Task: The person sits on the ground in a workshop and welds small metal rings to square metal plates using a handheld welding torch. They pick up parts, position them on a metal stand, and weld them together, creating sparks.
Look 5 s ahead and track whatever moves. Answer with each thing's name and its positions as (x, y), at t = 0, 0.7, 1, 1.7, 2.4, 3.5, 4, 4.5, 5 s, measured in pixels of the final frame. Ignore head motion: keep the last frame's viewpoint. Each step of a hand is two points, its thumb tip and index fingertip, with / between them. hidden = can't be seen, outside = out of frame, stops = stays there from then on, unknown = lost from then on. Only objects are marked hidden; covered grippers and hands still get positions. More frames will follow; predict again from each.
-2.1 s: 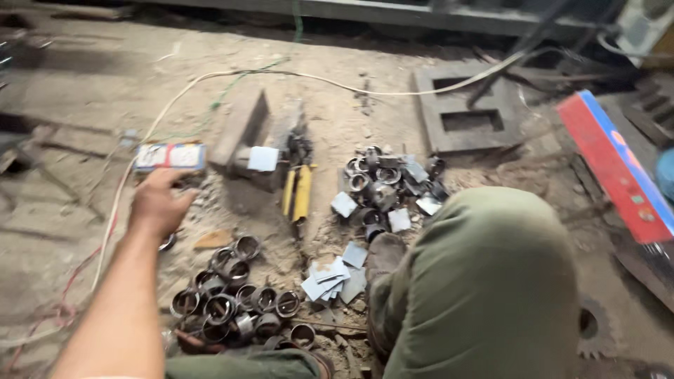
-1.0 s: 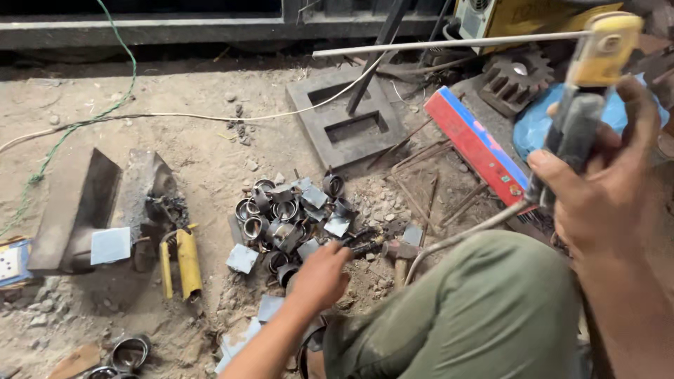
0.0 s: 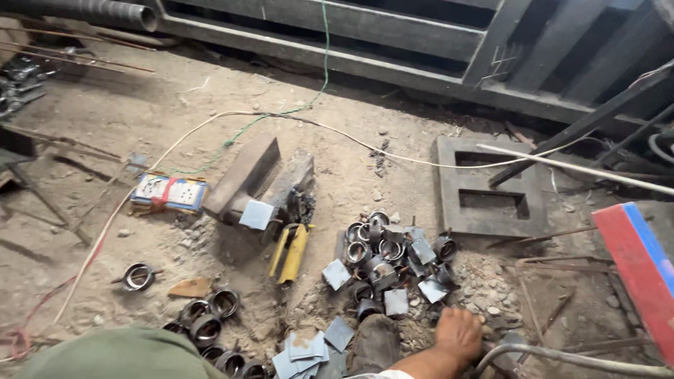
yellow and black welding electrode holder: outside (617, 295) (489, 171) (376, 192) (427, 203) (419, 199) (396, 206) (395, 210) (403, 212)
metal pliers: (424, 296) (359, 272) (219, 237) (130, 199) (203, 240) (242, 337) (264, 358) (202, 300) outside
small metal ring: outside outside outside outside outside outside outside (204, 298) (183, 263)
left hand: (478, 331)/(475, 326) (363, 289)/(359, 268) (224, 278)/(239, 240) (155, 244)/(157, 219) (209, 261)/(209, 260) (233, 362)/(233, 338) outside/(248, 377) (199, 330)/(194, 324) outside
right hand: (567, 304)/(612, 279) (495, 261)/(538, 219) (436, 211)/(470, 157) (347, 229)/(377, 193) (388, 226)/(421, 200) (380, 221)/(414, 196) (363, 228)/(391, 204) stops

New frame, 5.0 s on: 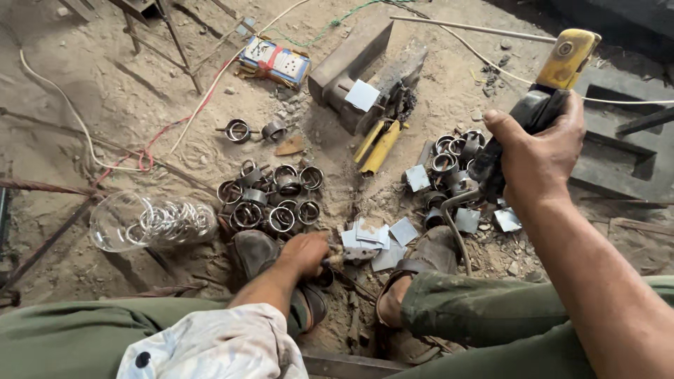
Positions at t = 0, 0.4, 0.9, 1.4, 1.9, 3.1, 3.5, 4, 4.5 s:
yellow and black welding electrode holder: (542, 102) (552, 104) (562, 107) (566, 106) (568, 102) (489, 127) (491, 136) (472, 133) (470, 131)
metal pliers: (339, 258) (343, 256) (346, 263) (340, 265) hidden (328, 98) (328, 101) stops
small metal ring: (323, 278) (323, 278) (317, 280) (312, 283) hidden (323, 164) stops
left hand: (316, 270)/(322, 258) (322, 255)/(319, 259) (327, 261)/(324, 262) (316, 258)/(320, 254) (274, 118)/(270, 107) (320, 118)/(315, 112) (315, 123)/(312, 118) stops
right hand: (488, 112)/(533, 95) (496, 116)/(542, 99) (509, 112)/(555, 96) (510, 111)/(555, 97) (511, 117)/(559, 100) (451, 142)/(485, 113) (455, 153)/(488, 124) (440, 150)/(470, 109) (438, 145)/(466, 107)

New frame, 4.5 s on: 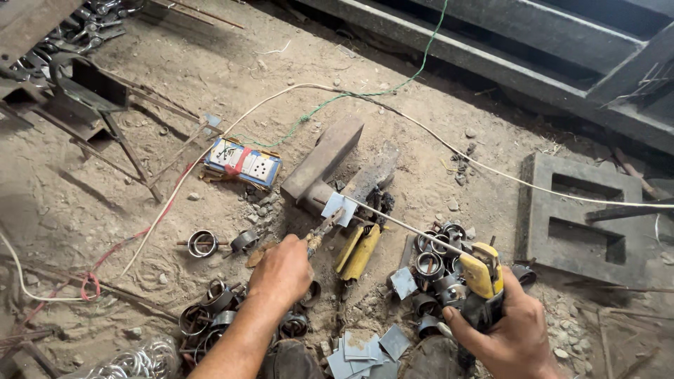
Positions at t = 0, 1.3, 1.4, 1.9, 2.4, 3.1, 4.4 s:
yellow and black welding electrode holder: (482, 295) (484, 298) (480, 299) (491, 294) (503, 291) (500, 291) (515, 291)
right hand: (449, 310)/(471, 263) (449, 313)/(471, 271) (448, 313)/(470, 272) (459, 305)/(482, 275) (471, 298)/(500, 277) (470, 300)/(500, 280) (478, 297)/(510, 282)

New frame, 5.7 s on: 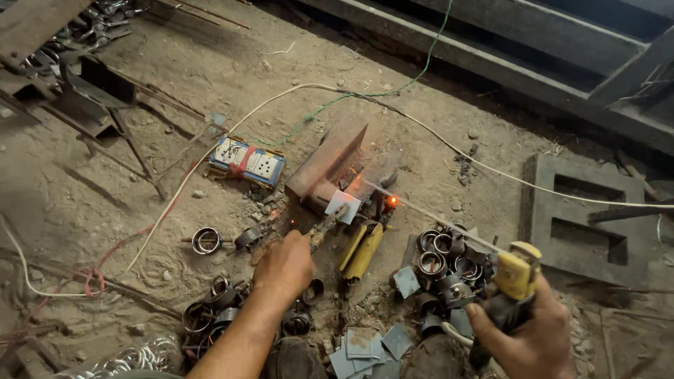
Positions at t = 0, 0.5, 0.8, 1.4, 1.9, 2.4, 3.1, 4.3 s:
yellow and black welding electrode holder: (511, 295) (488, 289) (488, 283) (502, 289) (500, 284) (475, 291) (473, 283) (470, 288)
right hand: (474, 308)/(498, 279) (456, 306)/(476, 269) (456, 302)/(486, 254) (461, 297)/(489, 260) (464, 300)/(489, 271) (445, 308)/(466, 255) (447, 303)/(471, 247) (437, 308)/(460, 263)

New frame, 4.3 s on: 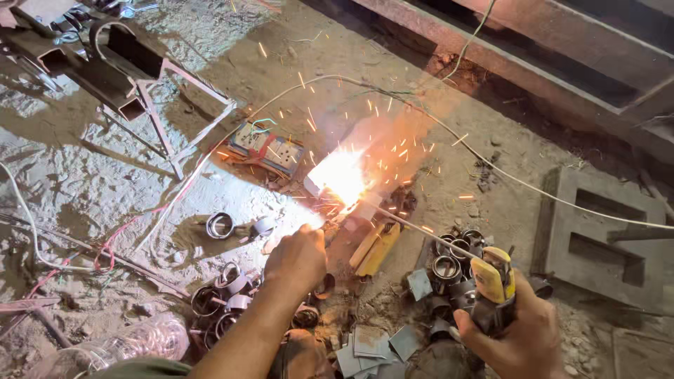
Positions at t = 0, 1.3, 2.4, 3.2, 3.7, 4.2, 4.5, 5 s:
yellow and black welding electrode holder: (494, 297) (508, 301) (532, 312) (532, 331) (526, 329) (565, 326) (545, 328) (499, 338)
right hand: (458, 314)/(484, 271) (473, 316)/(496, 277) (490, 325)/(523, 284) (495, 347)/(520, 296) (494, 347)/(518, 290) (519, 336)/(547, 303) (505, 344)/(532, 305) (467, 348)/(486, 297)

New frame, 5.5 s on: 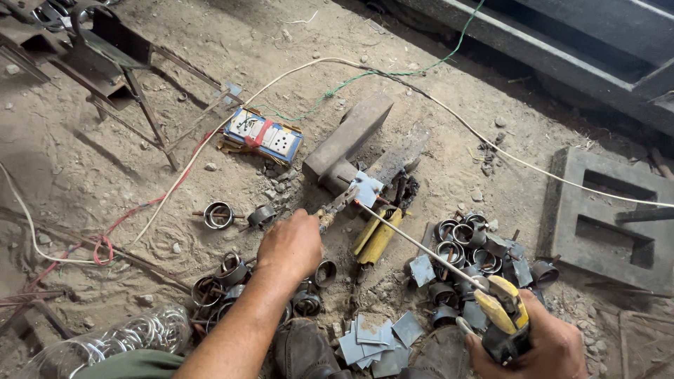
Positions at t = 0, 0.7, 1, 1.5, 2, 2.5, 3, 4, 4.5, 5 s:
yellow and black welding electrode holder: (503, 323) (508, 333) (502, 330) (500, 329) (532, 333) (512, 331) (507, 328) (572, 283) (540, 297) (539, 286)
metal pliers: (330, 212) (332, 215) (330, 216) (328, 216) (332, 213) (331, 218) (330, 219) (322, 195) (337, 233) (393, 274)
left hand: (307, 243)/(307, 236) (311, 242)/(312, 234) (309, 243)/(311, 235) (310, 242)/(310, 239) (317, 247)/(313, 234) (308, 244)/(310, 237) (310, 242)/(319, 232) (317, 220)/(316, 222) (337, 238)/(352, 227) (402, 297)/(405, 285)
right hand: (474, 336)/(495, 282) (476, 342)/(496, 295) (470, 340)/(489, 294) (469, 339)/(491, 290) (489, 339)/(524, 293) (478, 342)/(501, 290) (471, 338)/(494, 286) (564, 273)/(559, 264) (551, 270)/(534, 277) (547, 261)/(539, 265)

